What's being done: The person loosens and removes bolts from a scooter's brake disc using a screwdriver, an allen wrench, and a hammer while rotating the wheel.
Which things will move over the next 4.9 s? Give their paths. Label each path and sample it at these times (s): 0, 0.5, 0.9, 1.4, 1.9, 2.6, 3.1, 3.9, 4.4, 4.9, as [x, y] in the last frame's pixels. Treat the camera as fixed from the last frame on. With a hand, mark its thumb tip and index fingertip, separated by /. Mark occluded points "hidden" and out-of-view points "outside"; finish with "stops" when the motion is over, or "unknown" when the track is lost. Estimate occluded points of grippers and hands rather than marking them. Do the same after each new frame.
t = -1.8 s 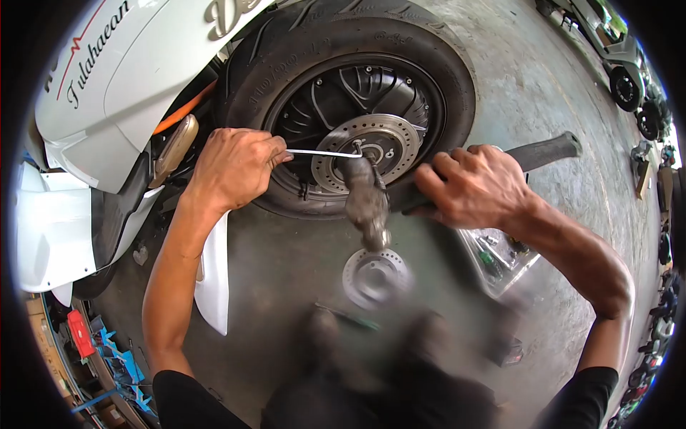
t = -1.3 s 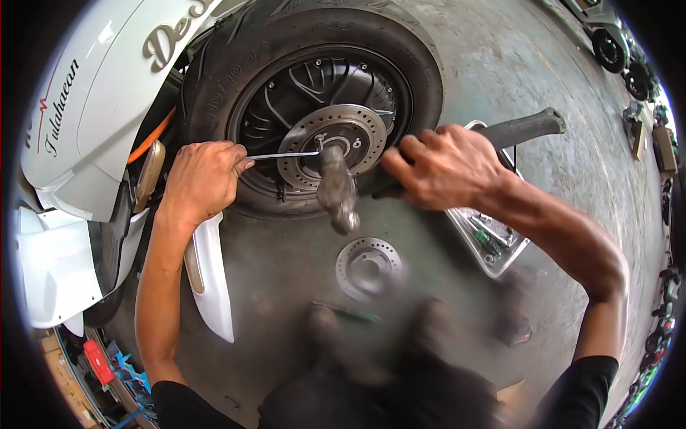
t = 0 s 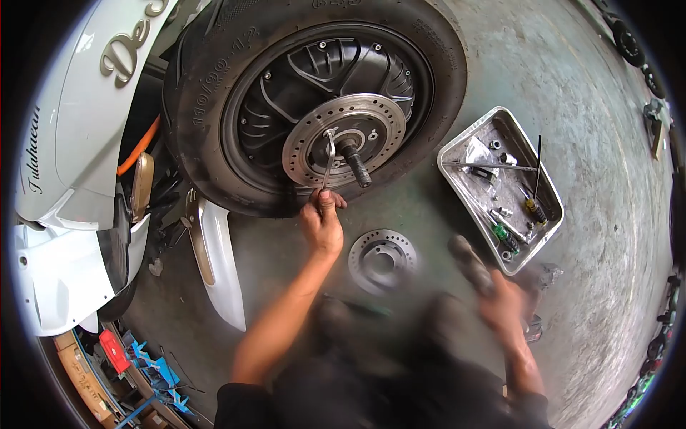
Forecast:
ball-peen hammer with dark handle: [488, 284] [494, 279] [449, 257] stops
long silver allen wrench: [328, 169] [329, 172] [333, 172] [344, 169] [334, 176] [316, 190] [289, 200] [265, 139] [267, 161] [271, 168]
left hand: [326, 189]/[338, 203] [362, 218]/[350, 201] [364, 215]/[355, 196] [391, 197]/[385, 187] [371, 185]/[365, 173] [295, 236]/[300, 237] [253, 234]/[259, 242] [197, 141]/[201, 127] [206, 181]/[209, 169] [214, 185]/[219, 175]
right hand: [477, 287]/[487, 282] [484, 285]/[493, 286] [457, 206]/[463, 183] [376, 102]/[385, 108] [326, 151]/[342, 155] [352, 160]/[342, 133] [346, 165]/[341, 145] [331, 157]/[341, 151] [342, 163]/[338, 134] [342, 161]/[338, 134]

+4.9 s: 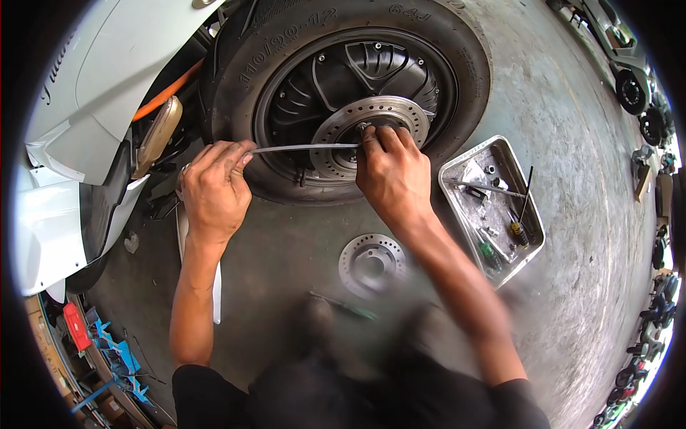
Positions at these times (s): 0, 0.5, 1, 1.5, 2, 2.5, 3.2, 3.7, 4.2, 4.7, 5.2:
long silver allen wrench: [304, 147] [332, 167] [365, 167] [363, 178] [329, 260] hidden hidden hidden hidden hidden hidden
left hand: [240, 152]/[248, 142] [292, 190]/[295, 186] [366, 188]/[369, 185] [362, 198]/[364, 203] [295, 272]/[292, 268] [273, 214]/[272, 208] [188, 125]/[208, 116] [186, 148]/[212, 128] [275, 186]/[287, 183] [279, 193]/[288, 190] [233, 176]/[228, 169]
right hand: [371, 155]/[371, 130] [375, 148]/[379, 144] [368, 151]/[375, 142] [367, 148]/[368, 134] [384, 240]/[377, 229] [473, 222]/[473, 217] [499, 126]/[480, 127] [463, 117]/[445, 113] [486, 23]/[466, 42] [485, 13]/[463, 20] [506, 110]/[497, 112]

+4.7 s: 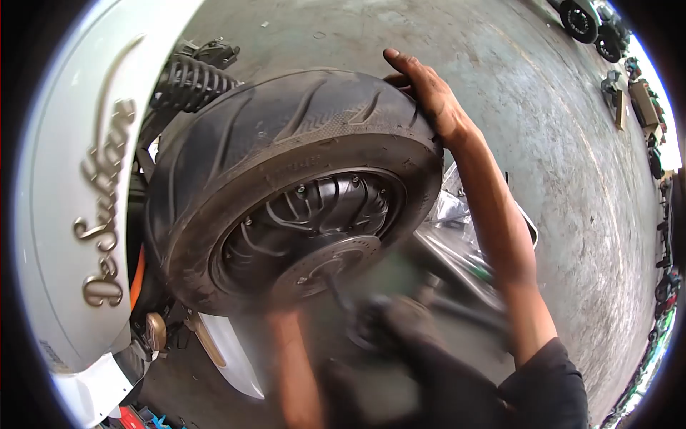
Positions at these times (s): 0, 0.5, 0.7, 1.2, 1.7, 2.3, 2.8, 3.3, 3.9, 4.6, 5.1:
ball-peen hammer with dark handle: [456, 306] [456, 306] [456, 306] [456, 306] [456, 306] [456, 306] [456, 306] [435, 287] [454, 309] [460, 316] [489, 347]
green-handled screwdriver: hidden hidden hidden hidden [386, 384] [391, 314] [376, 345] [380, 341] [372, 350] stops
left hand: [271, 293]/[278, 282] [225, 301]/[219, 290] [333, 335]/[328, 327] [362, 373]/[373, 354] [419, 390]/[409, 380] [445, 298]/[448, 287] [441, 309]/[419, 325] [436, 317]/[433, 323] [441, 325]/[422, 335] [439, 325]/[426, 333] [431, 318]/[419, 328]
right hand: [402, 55]/[379, 63] [460, 158]/[451, 154] [454, 270]/[459, 262] [455, 338]/[456, 316] [445, 309]/[455, 289] [437, 304]/[450, 285] [437, 305]/[450, 285] [440, 305]/[448, 290] [466, 313]/[472, 304] [467, 323]/[476, 310] [501, 352]/[494, 329]

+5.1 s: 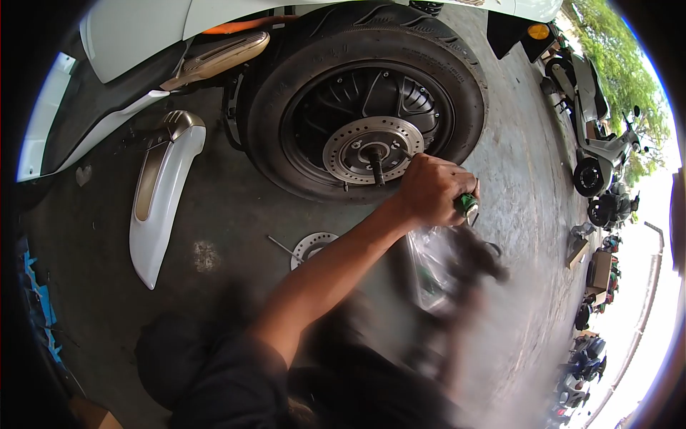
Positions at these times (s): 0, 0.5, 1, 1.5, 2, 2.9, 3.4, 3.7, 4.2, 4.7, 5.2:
ball-peen hammer with dark handle: [469, 273] [493, 276] [528, 294] [467, 298] [498, 285] [503, 277] [486, 280] [525, 347] [469, 304] [497, 290] [500, 264]
left hand: [473, 190]/[461, 196] [472, 195]/[467, 192] [467, 193]/[466, 192] [471, 198]/[467, 197] [466, 198]/[464, 197] [464, 202]/[463, 199] [461, 209]/[457, 203] [458, 211]/[454, 204] [467, 201]/[463, 202] [467, 192]/[461, 193] [469, 188]/[464, 185]
right hand: [475, 285]/[462, 278] [497, 268]/[495, 263] [583, 367]/[576, 341] [466, 299]/[466, 302] [495, 289]/[485, 294] [498, 278]/[488, 283] [488, 279]/[485, 272] [563, 387]/[559, 362] [465, 304]/[464, 300] [492, 291]/[486, 294] [498, 258]/[493, 259]

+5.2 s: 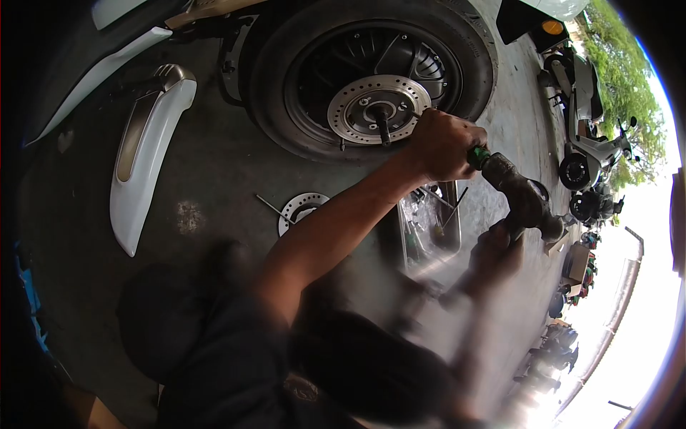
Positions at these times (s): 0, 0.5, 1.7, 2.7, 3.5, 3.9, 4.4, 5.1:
ball-peen hammer with dark handle: [510, 228] [505, 229] [506, 223] [451, 278] [452, 263] [426, 263] [368, 273] [382, 273]
green-handled screwdriver: [448, 137] [436, 147] [451, 132] [456, 141] [447, 143] [451, 149] [445, 163] [447, 142]
left hand: [477, 155]/[473, 151] [463, 160]/[460, 156] [480, 151]/[477, 147] [485, 152]/[484, 149] [474, 158]/[473, 157] [485, 165]/[474, 166] [476, 182]/[460, 183] [479, 160]/[470, 162]
right hand: [502, 225]/[495, 227] [493, 230]/[491, 231] [504, 229]/[488, 229] [445, 280]/[438, 289] [447, 264]/[440, 270] [419, 265]/[423, 264] [361, 283]/[371, 277] [369, 278]/[378, 275]

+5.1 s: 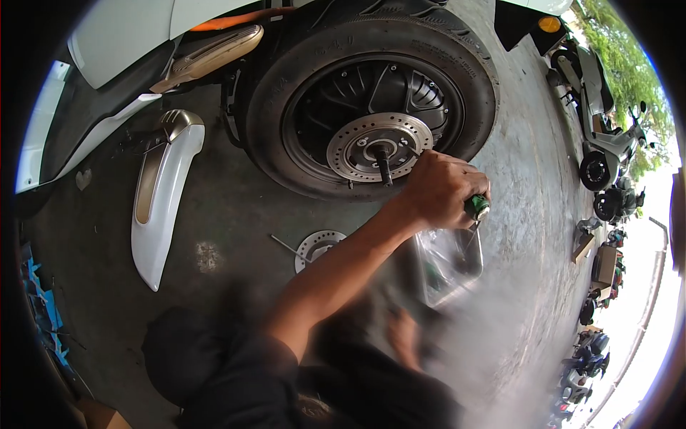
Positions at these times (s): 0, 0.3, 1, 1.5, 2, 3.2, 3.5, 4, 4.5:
ball-peen hammer with dark handle: [399, 306] [476, 287] [623, 371] [539, 291] [530, 299] [616, 337] [622, 391] [532, 273] [509, 277]
green-handled screwdriver: [446, 179] [446, 176] [451, 167] [460, 181] [454, 169] [450, 172] [449, 171] [448, 181] [447, 181]
left hand: [481, 196]/[471, 199] [477, 191]/[472, 193] [483, 182]/[477, 178] [491, 197]/[487, 195] [482, 181]/[479, 179] [479, 186]/[477, 185] [480, 188]/[478, 185] [475, 200]/[469, 195] [474, 209]/[470, 197]
right hand: [386, 311]/[395, 307] [478, 292]/[469, 297] unknown

